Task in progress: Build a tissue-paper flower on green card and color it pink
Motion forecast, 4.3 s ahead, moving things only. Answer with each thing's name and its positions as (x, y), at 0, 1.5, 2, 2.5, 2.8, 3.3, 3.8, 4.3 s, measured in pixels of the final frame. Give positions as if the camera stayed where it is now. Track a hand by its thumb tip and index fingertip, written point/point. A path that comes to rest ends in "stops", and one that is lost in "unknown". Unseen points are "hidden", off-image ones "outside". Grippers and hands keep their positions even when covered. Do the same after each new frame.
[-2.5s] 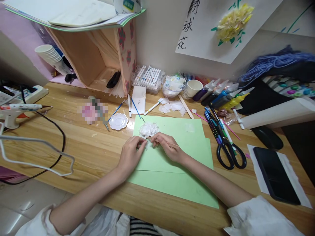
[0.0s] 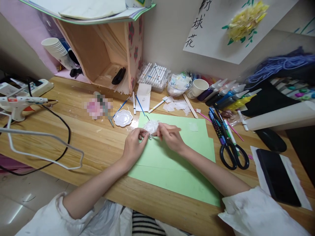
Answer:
pointed wooden craft stick: (169, 131) (201, 142) (190, 133) (182, 135) (183, 136) (181, 140) (197, 136) (186, 138)
green card with white tissue flower: (172, 142) (169, 157) (173, 162) stops
small white tissue square: (193, 127) (191, 132) (176, 126) (169, 130) (171, 130) (169, 134) (167, 138) (165, 137)
left hand: (147, 135)/(146, 134) (141, 122)/(138, 122) (143, 124)/(141, 121) (153, 120)/(152, 117) (165, 138)/(167, 135) (162, 137)/(163, 137) stops
right hand: (162, 123)/(161, 137) (193, 140)/(192, 139) (181, 133)/(181, 131) (174, 135)/(173, 134) (177, 135)/(176, 135) (176, 137)/(175, 140) (193, 128)/(180, 136) (179, 131)/(174, 141)

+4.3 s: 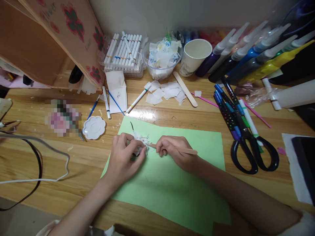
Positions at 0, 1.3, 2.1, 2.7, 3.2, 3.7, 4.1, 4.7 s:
pointed wooden craft stick: (175, 149) (176, 144) (175, 145) (172, 148) (170, 150) (175, 149) (184, 133) (167, 113)
green card with white tissue flower: (166, 171) (166, 171) (166, 171) (166, 171) (165, 171) (165, 172) (164, 166) (171, 159)
left hand: (143, 148)/(143, 147) (112, 139)/(118, 137) (113, 139)/(118, 138) (113, 139)/(119, 139) (115, 139)/(119, 138) (117, 140)/(120, 138) (117, 141)/(121, 140) (124, 148)/(127, 147)
right hand: (163, 140)/(158, 154) (166, 133)/(163, 152) (164, 136)/(160, 152) (161, 139)/(158, 154) (157, 143)/(156, 156) (164, 138)/(160, 154) (181, 120)/(170, 138) (156, 107)/(157, 108)

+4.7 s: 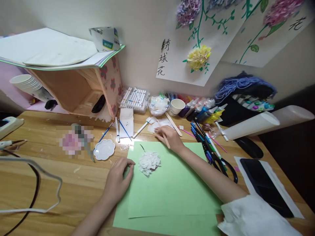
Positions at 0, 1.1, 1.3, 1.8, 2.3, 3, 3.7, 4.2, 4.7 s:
pointed wooden craft stick: (165, 139) (194, 143) (196, 144) (203, 145) (200, 151) (185, 182) (175, 180) (169, 174) (165, 160)
small white tissue square: hidden (177, 140) (178, 144) (181, 145) (180, 145) (158, 187) (155, 174) hidden hidden
left hand: (133, 166)/(134, 167) (141, 170)/(143, 169) (142, 170)/(145, 169) (139, 168)/(142, 166) (140, 169)/(142, 164) (154, 184)/(155, 185) (151, 169)/(150, 171) (134, 163)/(137, 159) (133, 166)/(137, 159)
right hand: (158, 135)/(158, 135) (185, 140)/(187, 142) (184, 143)/(189, 143) (190, 144)/(195, 146) (186, 147)/(192, 150) (180, 172)/(170, 182) (168, 175)/(164, 183) (157, 168)/(159, 178) (154, 153)/(159, 169)

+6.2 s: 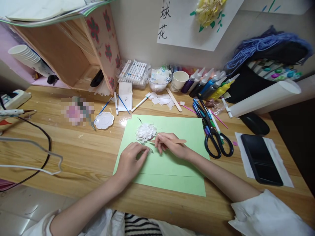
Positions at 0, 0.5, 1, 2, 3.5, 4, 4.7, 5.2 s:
pointed wooden craft stick: (168, 142) (166, 140) (166, 144) (165, 146) (166, 139) (159, 140) (163, 134) (157, 135)
small white tissue square: (150, 149) (149, 143) (145, 142) (148, 142) hidden hidden hidden hidden
left hand: (147, 151)/(149, 152) (146, 145)/(148, 145) (142, 144)/(142, 144) (144, 142)/(143, 142) (131, 135)/(131, 140) stops
right hand: (158, 135)/(157, 147) (155, 134)/(153, 146) (156, 137)/(155, 149) (156, 141)/(154, 151) (155, 131)/(156, 146) (147, 134)/(150, 147) (149, 128)/(154, 144) (145, 131)/(149, 144)

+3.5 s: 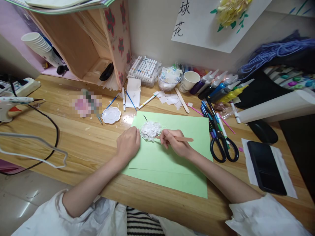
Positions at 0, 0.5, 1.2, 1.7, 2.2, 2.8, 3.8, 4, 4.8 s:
pointed wooden craft stick: (174, 138) (166, 139) (172, 133) (165, 134) (185, 128) (182, 107) (208, 101) (201, 119) (175, 145)
small white tissue square: hidden hidden hidden hidden hidden hidden (189, 107) (176, 125) (160, 144)
left hand: (138, 131)/(137, 137) (138, 131)/(137, 137) (138, 131)/(137, 136) (138, 131)/(137, 136) (138, 131)/(137, 137) (135, 131)/(134, 138) (135, 129)/(133, 137) (140, 130)/(141, 134) (155, 145)/(155, 147)
right hand: (164, 130)/(163, 144) (155, 132)/(156, 145) (158, 126)/(161, 142) (153, 128)/(155, 142) (174, 119)/(171, 129) (180, 105)/(179, 105) (187, 102)/(192, 101) (181, 124)/(188, 120) (165, 143)/(165, 143)

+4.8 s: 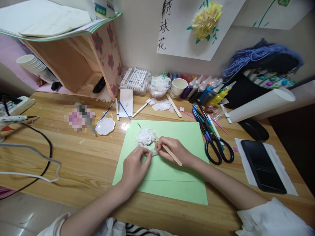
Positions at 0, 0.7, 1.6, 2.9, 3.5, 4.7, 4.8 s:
pointed wooden craft stick: (169, 152) (167, 156) (166, 150) (180, 113) (182, 108) (166, 140) (164, 142)
green card with white tissue flower: (162, 149) (162, 149) (164, 149) (160, 155) (160, 158) stops
small white tissue square: (154, 152) (148, 148) hidden hidden hidden hidden hidden
small white tissue square: hidden hidden hidden hidden (170, 108) (148, 140) (147, 142)
left hand: (150, 153)/(150, 155) (147, 148)/(146, 151) (130, 142)/(127, 145) (127, 130)/(124, 133) (128, 129)/(126, 131) unknown
right hand: (159, 151)/(159, 151) (160, 152)/(157, 159) (156, 145)/(154, 153) (174, 111)/(172, 111) (175, 107)/(175, 107) (152, 140)/(154, 140) (150, 140)/(153, 141)

